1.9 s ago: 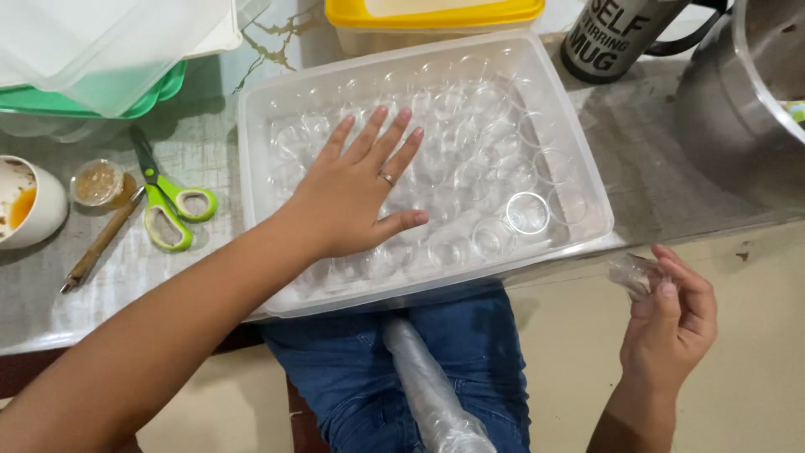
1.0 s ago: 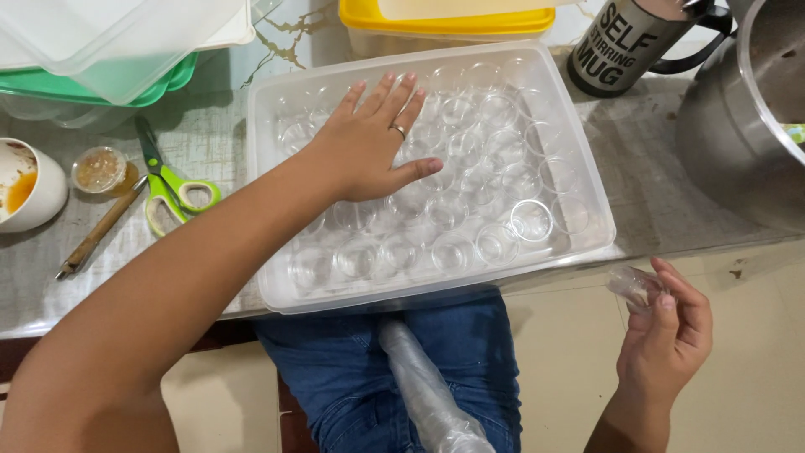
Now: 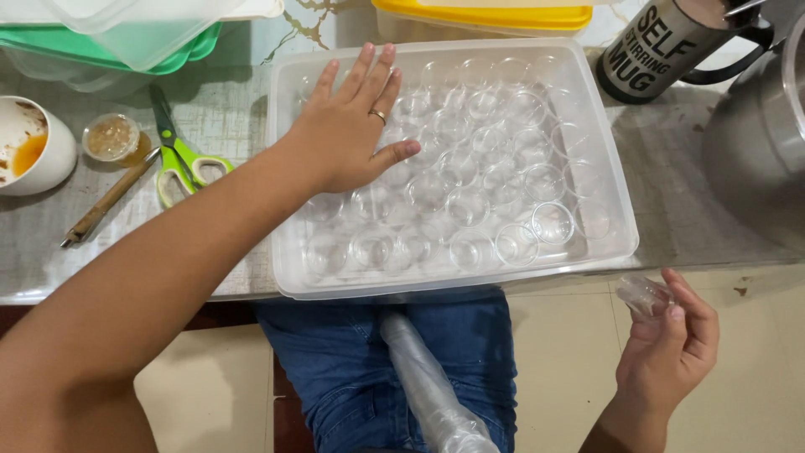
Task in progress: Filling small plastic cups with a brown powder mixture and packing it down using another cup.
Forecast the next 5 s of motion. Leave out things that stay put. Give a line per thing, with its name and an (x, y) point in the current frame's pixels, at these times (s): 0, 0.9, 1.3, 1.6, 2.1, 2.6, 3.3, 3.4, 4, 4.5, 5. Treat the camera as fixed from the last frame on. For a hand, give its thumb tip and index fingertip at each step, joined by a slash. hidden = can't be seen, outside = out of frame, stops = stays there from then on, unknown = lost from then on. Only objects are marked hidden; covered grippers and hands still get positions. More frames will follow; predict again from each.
left hand: (416, 145)/(394, 71) (402, 165)/(377, 83) (406, 247)/(388, 113) (417, 254)/(404, 138) (418, 233)/(412, 135) (417, 225)/(410, 122) (360, 237)/(318, 128) (361, 232)/(322, 130) (364, 225)/(319, 118) (383, 251)/(330, 154) (379, 201)/(320, 105)

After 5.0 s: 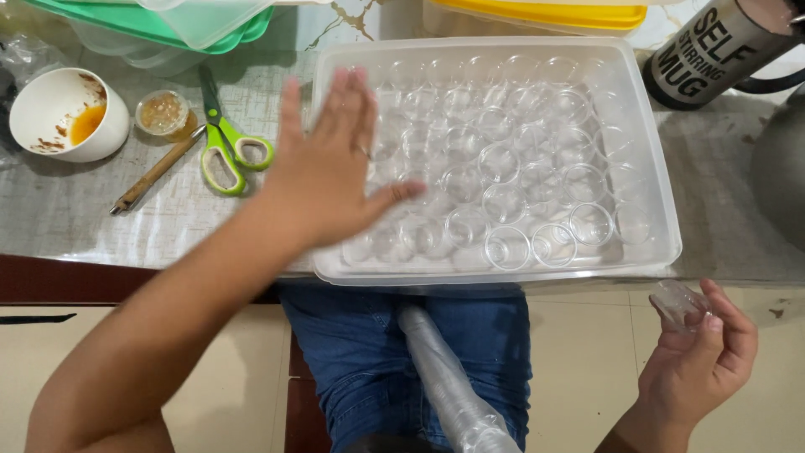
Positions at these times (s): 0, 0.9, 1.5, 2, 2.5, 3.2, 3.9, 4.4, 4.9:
small clear plastic cup: (677, 305) (678, 307) (682, 309) (674, 306) (678, 308) (679, 306) (430, 77) (371, 68) (391, 63)
left hand: (420, 188)/(368, 88) (434, 169)/(397, 81) (383, 147)/(349, 87) (404, 154)/(390, 106) (388, 180)/(321, 106) (432, 288)/(388, 180) (399, 390)/(413, 242) (254, 384)/(302, 242) (302, 180)/(341, 124)
right hand: (711, 322)/(708, 311) (717, 323)/(718, 308) (719, 324)/(722, 306) (707, 324)/(709, 309) (716, 324)/(714, 311) (717, 321)/(720, 311) (418, 113)/(422, 53) (357, 106)/(344, 58) (380, 104)/(367, 57)

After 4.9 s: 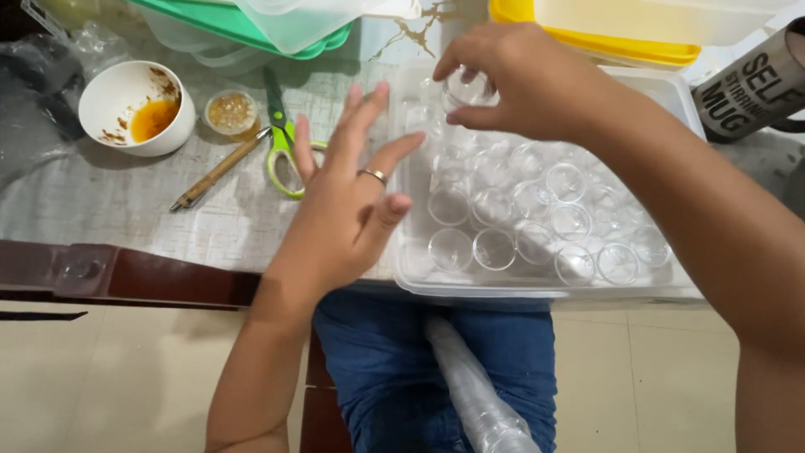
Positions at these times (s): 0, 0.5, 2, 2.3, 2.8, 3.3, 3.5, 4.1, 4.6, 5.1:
small clear plastic cup: (468, 86) (447, 83) (421, 224) (422, 228) hidden hidden hidden hidden hidden hidden
left hand: (408, 197)/(422, 141) (366, 224)/(402, 160) (310, 254)/(365, 169) (326, 255)/(376, 172) (435, 253)/(436, 238) (428, 235)/(433, 195) (429, 239)/(433, 187) (435, 205)/(438, 169) (473, 206)/(469, 135) (504, 223)/(515, 146)
right hand: (452, 124)/(446, 78) (427, 119)/(421, 70) (433, 269)/(408, 221) (440, 266)/(415, 224) (536, 277)/(516, 259) (502, 290)/(508, 260) (503, 287)/(524, 267) (558, 284)/(553, 256) (747, 237)/(764, 195) (607, 197)/(626, 122)

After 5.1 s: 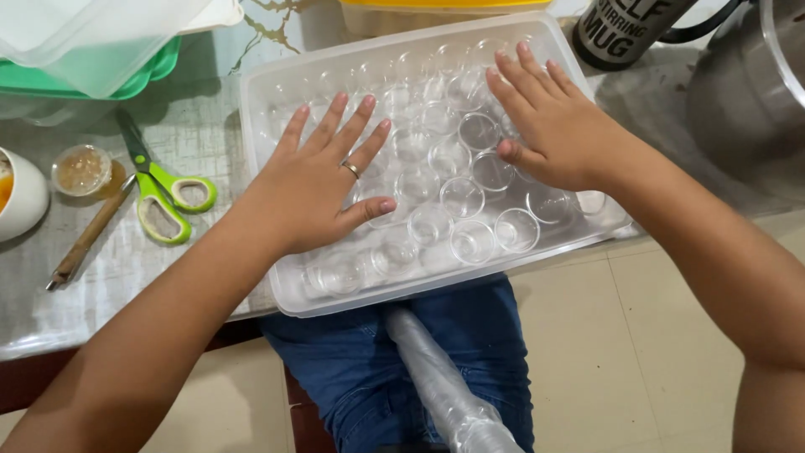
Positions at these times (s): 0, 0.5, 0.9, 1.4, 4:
plastic sleeve of stacked cups: (445, 386) (445, 386) (445, 386) (445, 386) (82, 40)
left hand: (392, 206)/(385, 123) (395, 207)/(386, 123) (380, 162)/(373, 82) (385, 171)/(377, 104) outside
right hand: (491, 152)/(494, 70) (486, 156)/(486, 76) (484, 156)/(475, 75) (481, 154)/(470, 65) unknown

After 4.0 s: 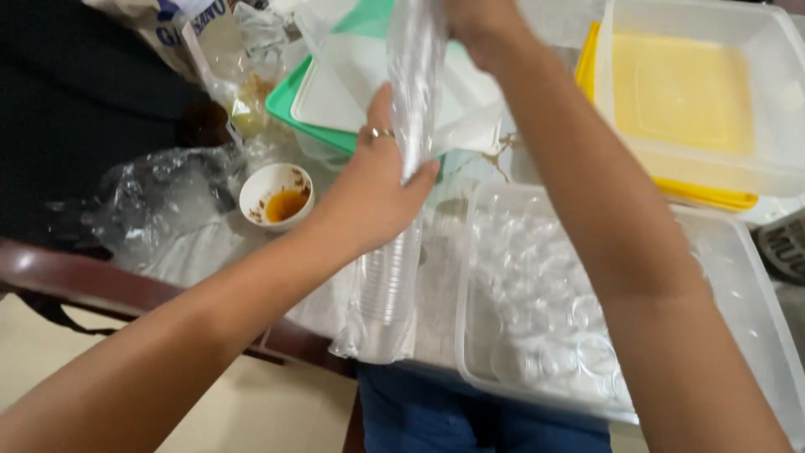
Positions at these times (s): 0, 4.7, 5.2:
plastic sleeve of stacked cups: (400, 176) (394, 279) (394, 279)
left hand: (431, 166)/(373, 84) (538, 445)/outside (539, 438)/outside

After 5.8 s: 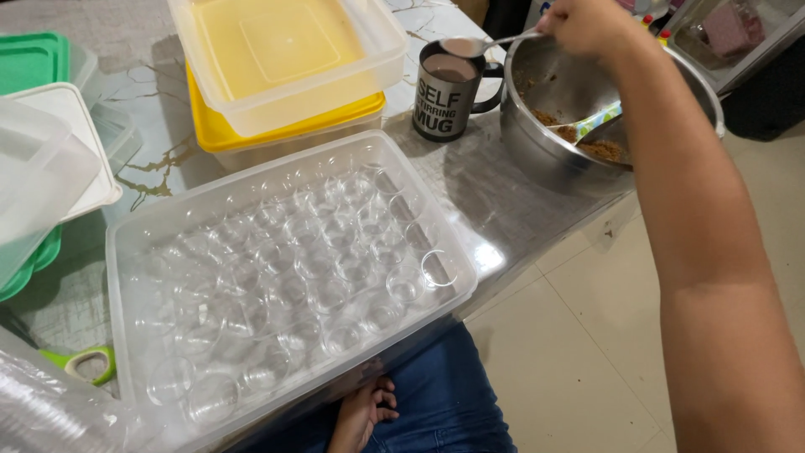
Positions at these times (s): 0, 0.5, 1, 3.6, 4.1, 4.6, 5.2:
metal spoon: (493, 42) (503, 40) (503, 104) hidden (506, 78) (484, 57) (482, 60)
right hand: (544, 22)/(542, 27) (560, 14)/(559, 25) (566, 59)/(557, 62) unknown

